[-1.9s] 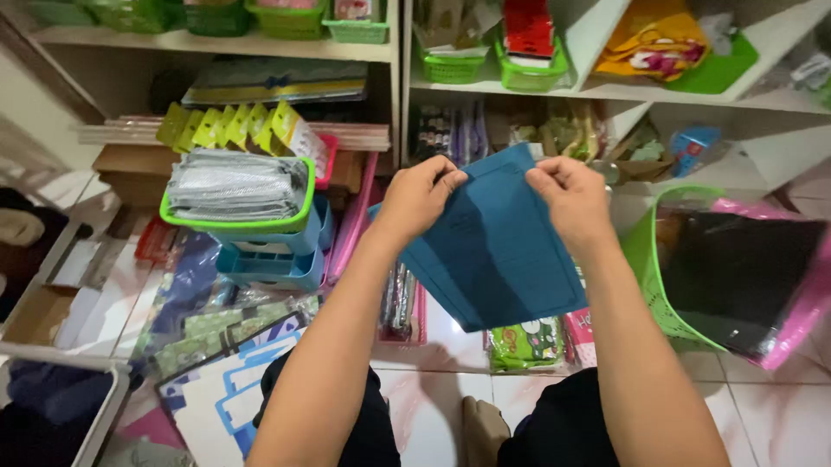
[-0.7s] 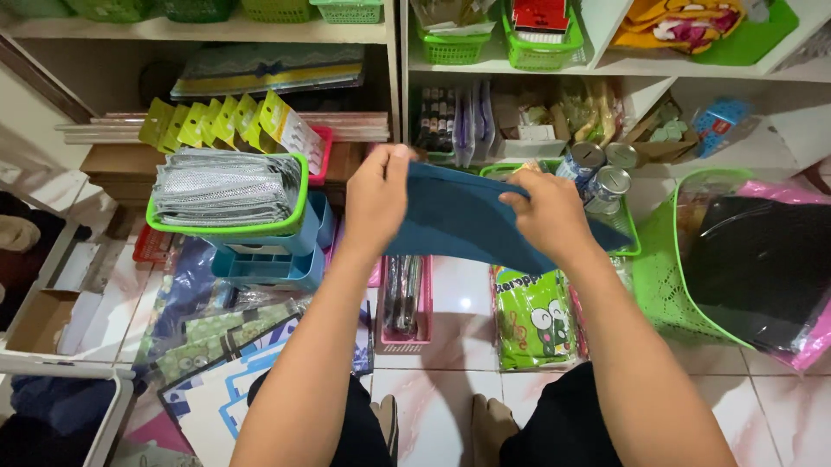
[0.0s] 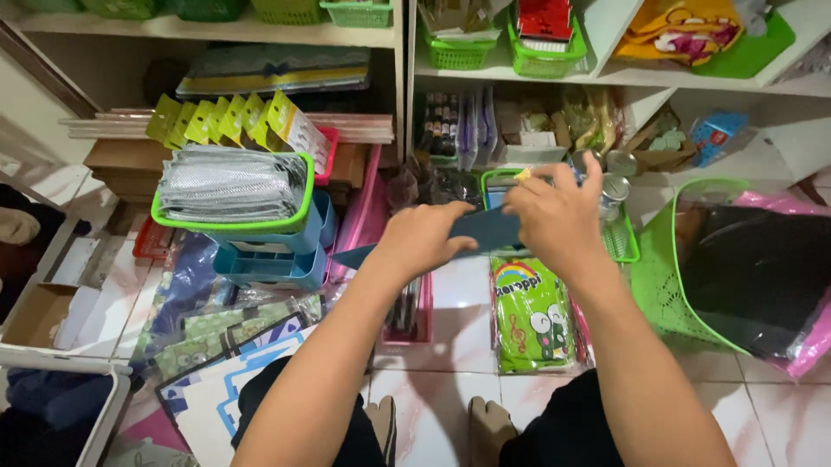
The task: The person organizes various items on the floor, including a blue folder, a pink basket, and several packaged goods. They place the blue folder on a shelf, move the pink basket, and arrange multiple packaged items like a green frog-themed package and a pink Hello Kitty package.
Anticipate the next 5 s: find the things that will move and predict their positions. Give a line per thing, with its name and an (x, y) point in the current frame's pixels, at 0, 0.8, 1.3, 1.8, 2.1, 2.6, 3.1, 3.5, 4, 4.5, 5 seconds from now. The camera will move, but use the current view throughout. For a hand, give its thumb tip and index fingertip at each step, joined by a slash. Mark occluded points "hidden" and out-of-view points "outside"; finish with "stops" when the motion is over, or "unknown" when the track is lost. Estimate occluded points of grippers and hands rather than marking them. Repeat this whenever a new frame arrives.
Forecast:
blue paper folder: (470, 233) (487, 165) (486, 184) (479, 162) (445, 135) (508, 198) (519, 266) (512, 244) (511, 181) (548, 162) (494, 181)
left hand: (472, 247)/(462, 212) (398, 152)/(394, 153) (412, 167)/(417, 160) (410, 178)/(413, 173) (384, 164)/(383, 157) (435, 191)/(434, 183) (470, 261)/(462, 252) (422, 215)/(459, 221) (441, 219)/(434, 189) (467, 215)/(452, 192) (432, 216)/(426, 199)
right hand: (520, 206)/(513, 204) (524, 199)/(530, 174) (543, 183)/(540, 168) (545, 178)/(546, 171) (511, 204)/(507, 198) (557, 206)/(561, 182) (564, 267)/(567, 252) (554, 257)/(553, 241) (550, 216)/(550, 194) (555, 207)/(573, 171) (536, 224)/(540, 185)

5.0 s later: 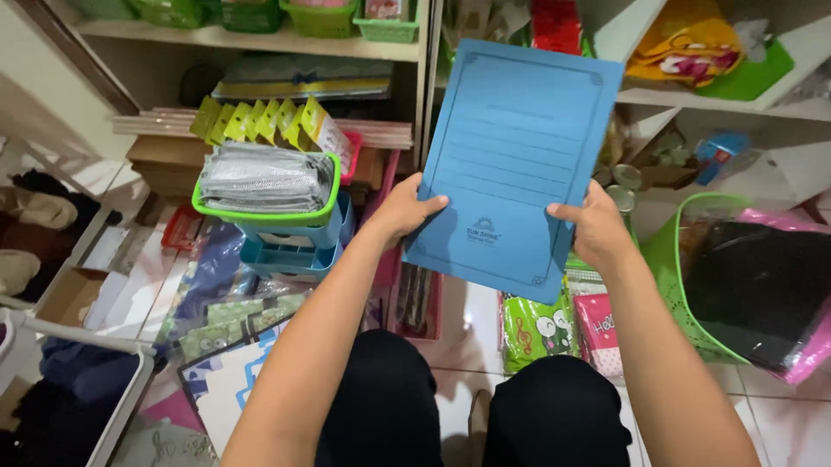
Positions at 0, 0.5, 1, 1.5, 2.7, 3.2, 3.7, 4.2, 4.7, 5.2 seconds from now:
blue paper folder: (510, 169) (472, 187) (394, 136) (348, 117) (307, 86) (323, 95) (321, 85) (305, 91) stops
left hand: (449, 201)/(443, 187) (421, 202)/(418, 197) (401, 182)/(374, 156) (259, 128)/(240, 123) (244, 94)/(216, 74) (293, 100)/(289, 98) (313, 98)/(308, 94) (360, 106)/(351, 93) (381, 241)/(364, 226) (406, 279)/(403, 283)
right hand: (550, 210)/(554, 174) (527, 204)/(537, 173) (472, 191)/(485, 159) (433, 154)/(432, 145) (380, 101)/(382, 91) (387, 113)/(391, 106) (388, 117)/(394, 110) (401, 116)/(407, 107) (426, 240)/(421, 238) (446, 312)/(448, 307)

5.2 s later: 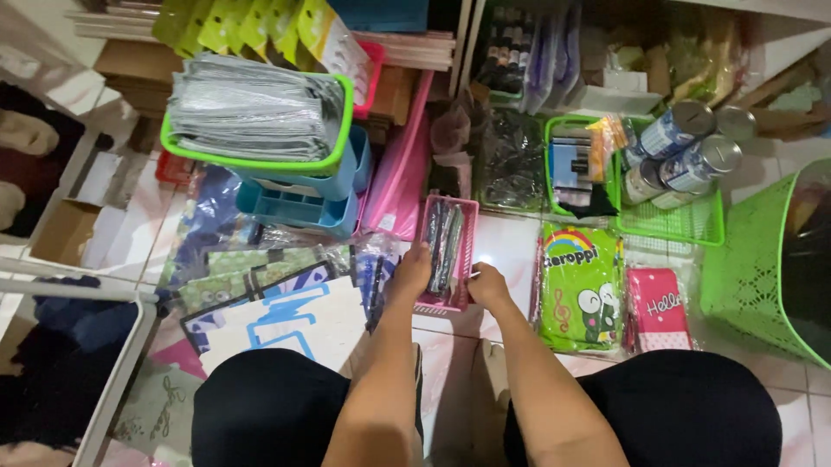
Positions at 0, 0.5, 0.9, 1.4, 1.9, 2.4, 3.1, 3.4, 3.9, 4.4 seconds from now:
small pink basket with wrapped items: (445, 253) (468, 260) (459, 267) (450, 197) (413, 161) (382, 130) (394, 129) (385, 133) (441, 165) (447, 234)
left hand: (424, 244)/(420, 245) (442, 250)/(439, 260) (433, 249)/(433, 261) (399, 187)/(416, 190) (294, 126)/(399, 121) (389, 263)/(336, 88) (424, 239)/(362, 102) (415, 244)/(361, 107) (427, 255)/(409, 151) (418, 224)/(414, 231)
right hand: (467, 278)/(470, 271) (489, 290)/(492, 281) (483, 295)/(485, 289) (489, 221)/(491, 218) (488, 199)/(484, 173) (467, 199)/(459, 137) (461, 207)/(459, 144) (449, 219)/(455, 152) (486, 179)/(492, 180) (471, 251)/(477, 253)

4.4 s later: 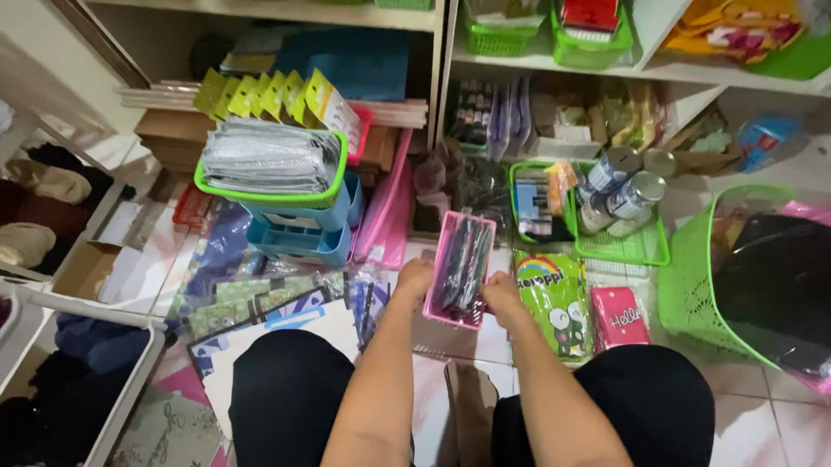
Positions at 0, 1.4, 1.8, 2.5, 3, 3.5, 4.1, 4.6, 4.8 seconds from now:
small pink basket with wrapped items: (460, 269) (435, 272) stops
green Keroppi frog package: (554, 302) (570, 280) (539, 283) (508, 284) (499, 276) (499, 276) (499, 276) (488, 283) (487, 292)
pink Hello Kitty package: (622, 318) (622, 318) (622, 318) (622, 318) (622, 318) (586, 321) (540, 285) (538, 296) (541, 293)
left hand: (431, 262)/(427, 269) (543, 312)/(518, 313) (516, 315)/(501, 319) (490, 310)/(466, 304) (550, 299)/(533, 282) (572, 321)/(551, 314) (533, 287)/(523, 279) (488, 307)/(464, 289) (483, 309)/(457, 294)
right hand: (481, 286)/(486, 288) (553, 314)/(589, 324) (536, 321)/(550, 326) (520, 323)/(534, 324) (573, 305)/(610, 312) (590, 325)/(600, 335) (541, 288)/(548, 280) (535, 297)/(551, 291) (539, 296)/(559, 293)

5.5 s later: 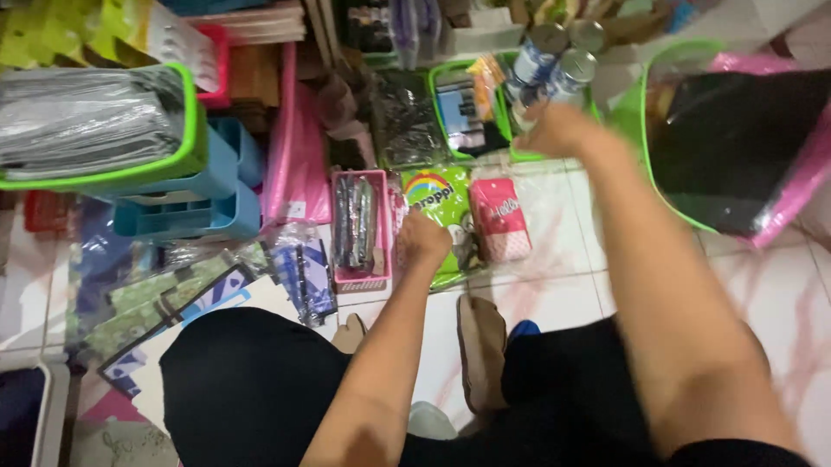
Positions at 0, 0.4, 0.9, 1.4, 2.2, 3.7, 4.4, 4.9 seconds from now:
green Keroppi frog package: (439, 221) (428, 220) (428, 220) (428, 220) (428, 220) (423, 230) (434, 209) (383, 170)
dark blue cloth: (523, 331) (523, 331) (523, 331) (523, 331) (505, 344) (463, 327) stops
left hand: (443, 235)/(423, 222) (493, 196)/(483, 174) (532, 187)/(524, 172) (529, 179)/(521, 167) (482, 235)/(480, 232) (411, 223)/(407, 216) (404, 206)/(393, 196) (352, 181)/(338, 170)
right hand: (513, 146)/(528, 120) (553, 133)/(559, 115) (545, 150)/(555, 130) (540, 164)/(554, 156) (510, 301)/(518, 298) (460, 259)/(497, 226) (460, 205)/(458, 190) (411, 174)/(414, 154)

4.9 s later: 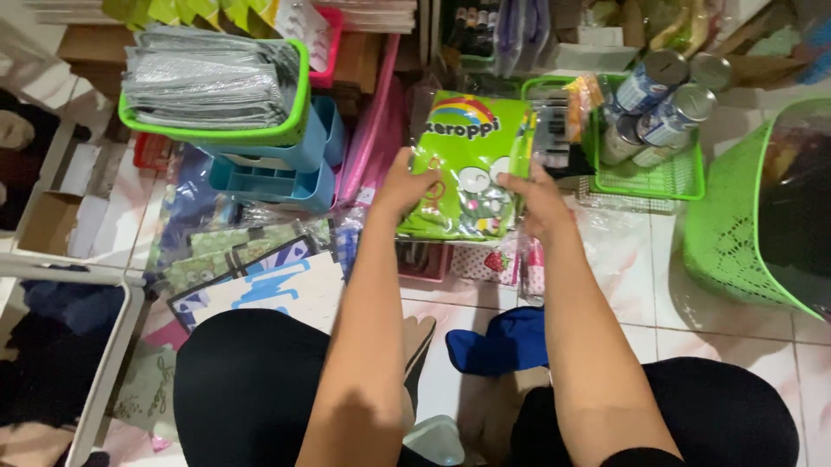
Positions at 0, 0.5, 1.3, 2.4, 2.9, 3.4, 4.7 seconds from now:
green Keroppi frog package: (467, 165) (394, 214) (407, 237) stops
pink Hello Kitty package: (534, 269) (534, 269) (550, 216) (541, 272) stops
polka-dot strawberry package: (486, 261) (479, 235) (490, 217) (547, 111) (449, 138) (452, 185) (470, 181)
left hand: (437, 173)/(425, 158) (426, 202)/(411, 188) (482, 231)/(460, 217) (499, 135)/(506, 101) (436, 150)/(431, 104) (409, 105)/(419, 112) (466, 180)/(444, 94)
right hand: (501, 178)/(507, 156) (465, 209)/(470, 211) (533, 248)/(570, 240) (575, 107)/(569, 66) (514, 123)/(511, 78) (533, 94)/(517, 95) (496, 128)/(487, 129)

